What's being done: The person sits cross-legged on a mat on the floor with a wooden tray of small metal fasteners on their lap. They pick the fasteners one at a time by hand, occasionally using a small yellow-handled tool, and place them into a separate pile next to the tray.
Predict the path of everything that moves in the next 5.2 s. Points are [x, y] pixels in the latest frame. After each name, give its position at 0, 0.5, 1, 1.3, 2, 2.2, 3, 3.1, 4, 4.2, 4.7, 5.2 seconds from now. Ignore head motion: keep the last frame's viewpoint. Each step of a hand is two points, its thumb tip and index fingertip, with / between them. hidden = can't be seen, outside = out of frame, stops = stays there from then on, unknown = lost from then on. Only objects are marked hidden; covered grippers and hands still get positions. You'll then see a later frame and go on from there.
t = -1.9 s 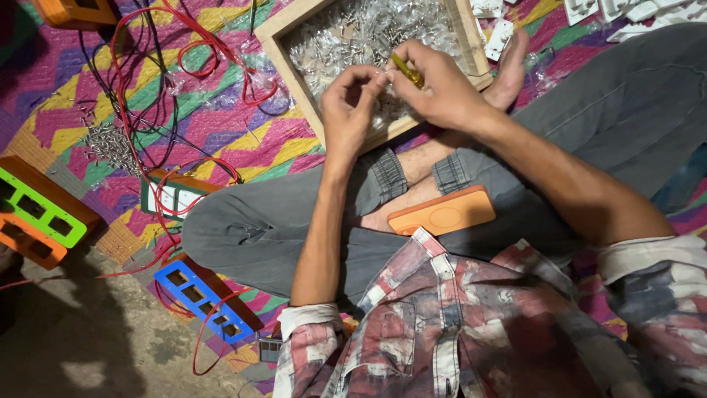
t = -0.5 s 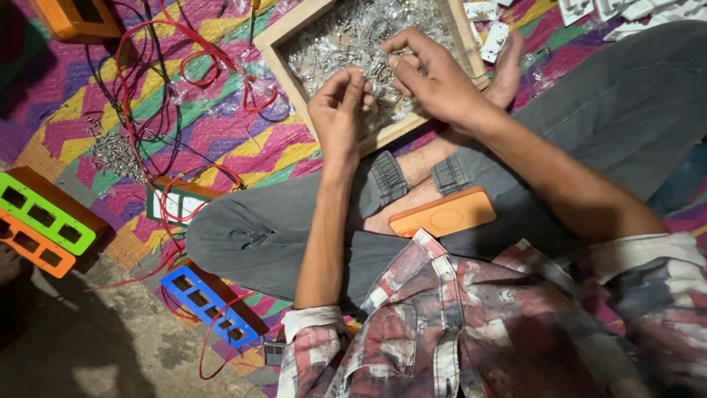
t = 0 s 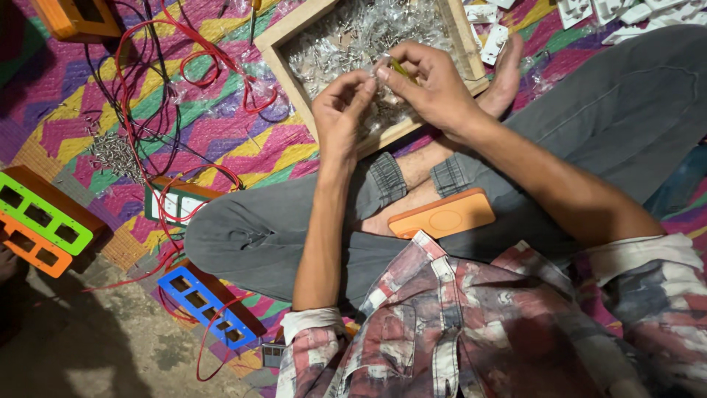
small yellow-handled screwdriver: [402, 70] [391, 94] [396, 86] [399, 82] [405, 71] [433, 54] [403, 75] [404, 74] [396, 77] [397, 71] [395, 74] [424, 51]
small clear plastic screw packet: [377, 70] [363, 88] [369, 89] [374, 84] [353, 87] [347, 88] [374, 88] [375, 85] [371, 80] [374, 81] [369, 79] [341, 79]
left hand: [368, 86]/[368, 78] [356, 91]/[358, 80] [359, 89]/[358, 84] [365, 91]/[362, 88] [350, 89]/[344, 87] [345, 88]/[341, 87] [370, 89]/[364, 89] [370, 88]/[366, 89] [364, 83]/[363, 88] [366, 82]/[364, 87] [361, 82]/[360, 85] [337, 79]/[337, 83]
right hand: [378, 76]/[377, 71] [370, 96]/[369, 85] [383, 85]/[375, 90] [388, 71]/[385, 82] [395, 80]/[402, 66] [420, 63]/[435, 63] [382, 94]/[382, 76] [382, 92]/[383, 75] [379, 82]/[385, 77] [381, 79]/[388, 73] [377, 81]/[383, 77] [402, 52]/[404, 47]

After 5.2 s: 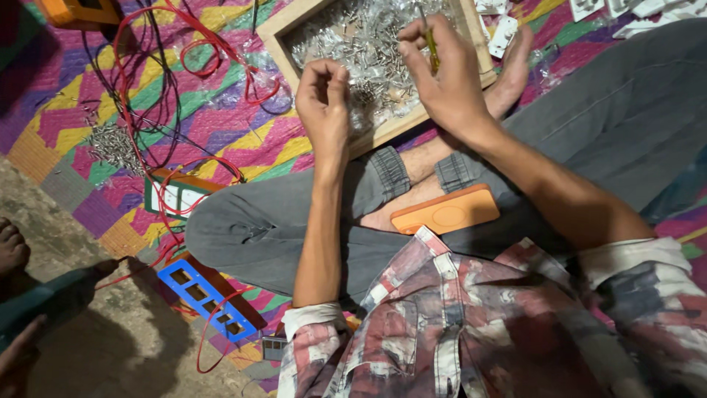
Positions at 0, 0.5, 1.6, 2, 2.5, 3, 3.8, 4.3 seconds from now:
small yellow-handled screwdriver: [431, 42] [450, 21] [412, 57] hidden hidden hidden hidden [432, 22]
small clear plastic screw packet: [345, 71] [260, 82] hidden hidden hidden hidden hidden hidden
small clear plastic screw packet: hidden hidden [379, 68] [360, 67] [368, 69] [367, 74] [371, 72] [354, 71]
left hand: [340, 71]/[340, 75] [271, 82]/[266, 85] [372, 73]/[373, 67] [348, 68]/[351, 65] [362, 71]/[361, 64] [355, 73]/[354, 67] [359, 91]/[362, 65] [351, 71]/[349, 62]
right hand: [407, 43]/[410, 37] [423, 31]/[424, 23] [384, 68]/[389, 65] [393, 80]/[381, 59] [392, 85]/[379, 72] [383, 88]/[375, 79] [389, 89]/[378, 76] [413, 33]/[402, 17]

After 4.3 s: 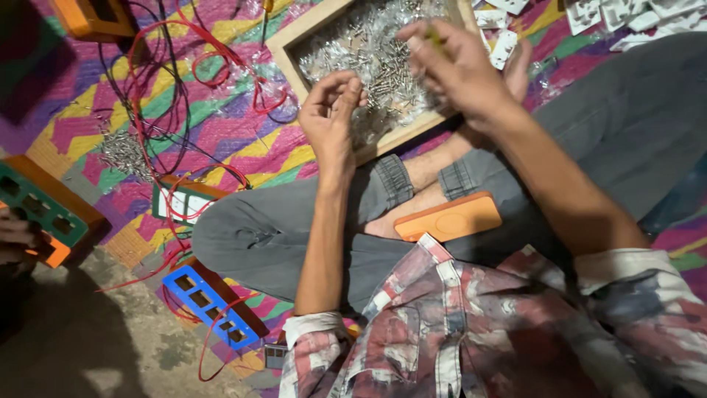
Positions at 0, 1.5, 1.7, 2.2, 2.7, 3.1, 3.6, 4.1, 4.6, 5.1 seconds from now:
small yellow-handled screwdriver: [435, 39] [398, 113] [401, 104] [408, 78] [427, 58] [429, 57] [415, 71] [430, 55] [381, 103] [382, 107]
small clear plastic screw packet: [359, 84] [327, 76] [331, 73] [373, 85] [364, 89] [337, 85] [365, 89] hidden hidden hidden
left hand: [357, 83]/[354, 76] [325, 81]/[326, 71] [330, 79]/[331, 68] [366, 90]/[365, 86] [360, 89]/[360, 88] [335, 85]/[334, 84] [362, 88]/[362, 87] [245, 98]/[229, 95] [306, 76]/[283, 61] [314, 72]/[306, 67]
right hand: [417, 49]/[406, 34] [383, 115]/[386, 110] outside/[504, 3] [382, 89]/[378, 78] [399, 66]/[402, 70] [401, 62]/[403, 67] [390, 77]/[395, 78] [405, 56]/[420, 68] [395, 121]/[391, 104] [389, 123]/[387, 106]

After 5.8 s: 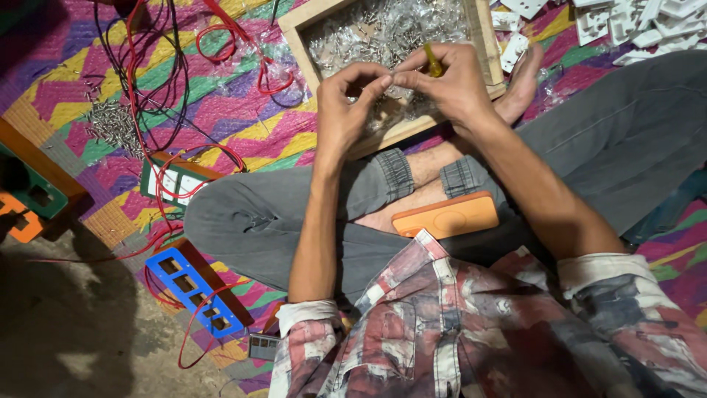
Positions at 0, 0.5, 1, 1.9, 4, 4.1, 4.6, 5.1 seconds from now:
small yellow-handled screwdriver: [432, 59] [412, 72] [418, 67] hidden [551, 44] [529, 48] [412, 67] [445, 39]
small clear plastic screw packet: [392, 76] [385, 79] [392, 70] [377, 66] [377, 74] [376, 74] [379, 78] [344, 65]
left hand: [386, 78]/[386, 74] [375, 73]/[374, 71] [384, 75]/[386, 67] [370, 69]/[369, 62] [372, 77]/[377, 69] [370, 74]/[374, 67] [375, 81]/[373, 81] [339, 64]/[337, 62]
right hand: [398, 77]/[400, 70] [391, 85]/[392, 76] [398, 73]/[400, 72] [395, 79]/[383, 67] outside outside/[512, 2] [389, 77]/[386, 76] [425, 40]/[419, 35]

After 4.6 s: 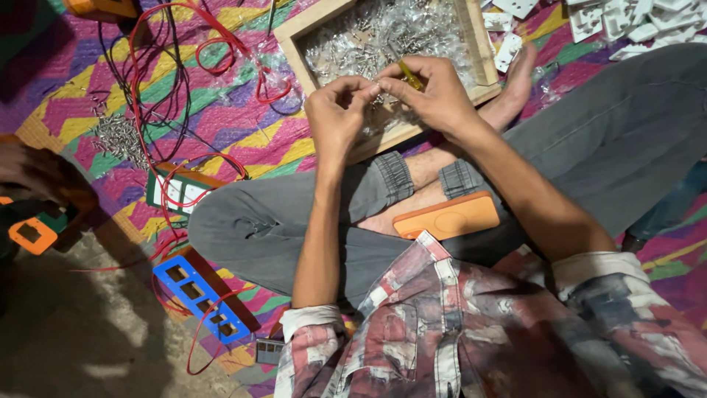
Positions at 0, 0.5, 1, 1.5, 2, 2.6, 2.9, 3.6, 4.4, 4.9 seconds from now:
small yellow-handled screwdriver: [408, 72] [439, 44] [480, 29] [447, 74] [450, 63] [436, 68] [433, 68] [419, 88] hidden hidden
small clear plastic screw packet: [376, 84] [340, 73] hidden hidden hidden hidden hidden hidden hidden hidden
small clear plastic screw packet: hidden hidden hidden hidden [425, 86] [404, 85] [403, 83] [400, 89] [367, 74] [383, 81]
left hand: [371, 87]/[369, 87] [335, 72]/[333, 71] [259, 80]/[241, 76] [343, 66]/[333, 59] [416, 92]/[414, 75] [394, 86]/[395, 88] [391, 84]/[391, 86] [395, 86]/[384, 82] [362, 75]/[362, 70] [368, 88]/[372, 74]
right hand: [385, 83]/[382, 82] [419, 45]/[414, 40] [472, 39]/[467, 36] [457, 86]/[464, 77] [431, 82]/[428, 78] [414, 87]/[411, 72] [412, 84]/[407, 74] [409, 100]/[411, 89] [406, 83]/[396, 70] [407, 92]/[393, 79]

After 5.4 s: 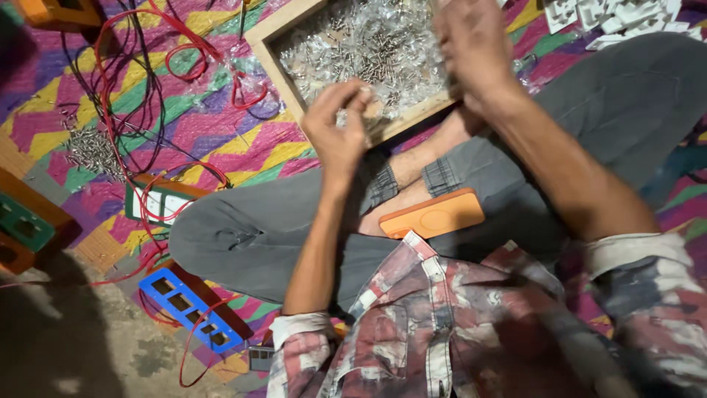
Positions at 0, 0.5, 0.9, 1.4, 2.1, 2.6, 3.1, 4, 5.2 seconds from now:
small yellow-handled screwdriver: hidden [408, 58] [399, 72] [395, 103] [399, 78] [398, 70] [394, 71] [411, 45] [386, 67]
small clear plastic screw packet: [366, 91] [366, 80] [367, 80] [357, 88] [363, 86] [366, 86] [364, 85] [207, 99] hidden
left hand: [363, 97]/[364, 85] [361, 85]/[355, 75] [364, 84]/[363, 83] [351, 85]/[354, 79] [358, 88]/[357, 80] [362, 88]/[360, 88] [357, 92]/[353, 82] [194, 104]/[225, 105] [318, 63]/[325, 72]
right hand: [454, 8]/[451, 15] [381, 75]/[378, 60] [375, 81]/[378, 70] [375, 96]/[369, 86] [368, 92]/[382, 84] [373, 85]/[377, 74] [375, 93]/[367, 82] [398, 53]/[394, 41] [362, 93]/[371, 83]

